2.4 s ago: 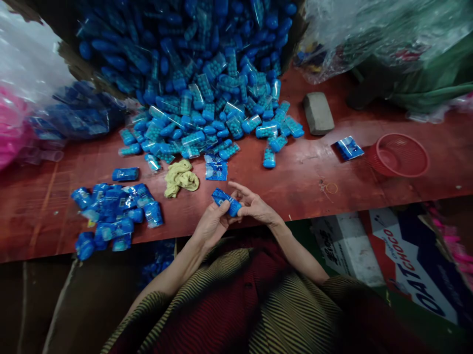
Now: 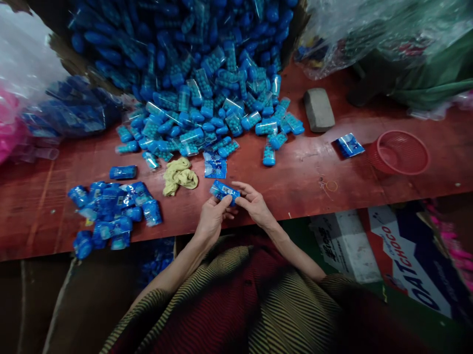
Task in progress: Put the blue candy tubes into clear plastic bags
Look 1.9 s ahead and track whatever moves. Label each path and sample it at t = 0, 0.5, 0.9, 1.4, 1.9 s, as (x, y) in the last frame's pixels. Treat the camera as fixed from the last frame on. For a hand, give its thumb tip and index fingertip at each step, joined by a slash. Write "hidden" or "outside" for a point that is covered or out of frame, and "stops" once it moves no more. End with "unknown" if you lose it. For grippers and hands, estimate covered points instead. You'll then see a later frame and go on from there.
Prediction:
left hand: (233, 196)/(231, 197) (230, 194)/(227, 196) (228, 194)/(227, 195) (226, 189)/(230, 200) (227, 196)/(227, 200)

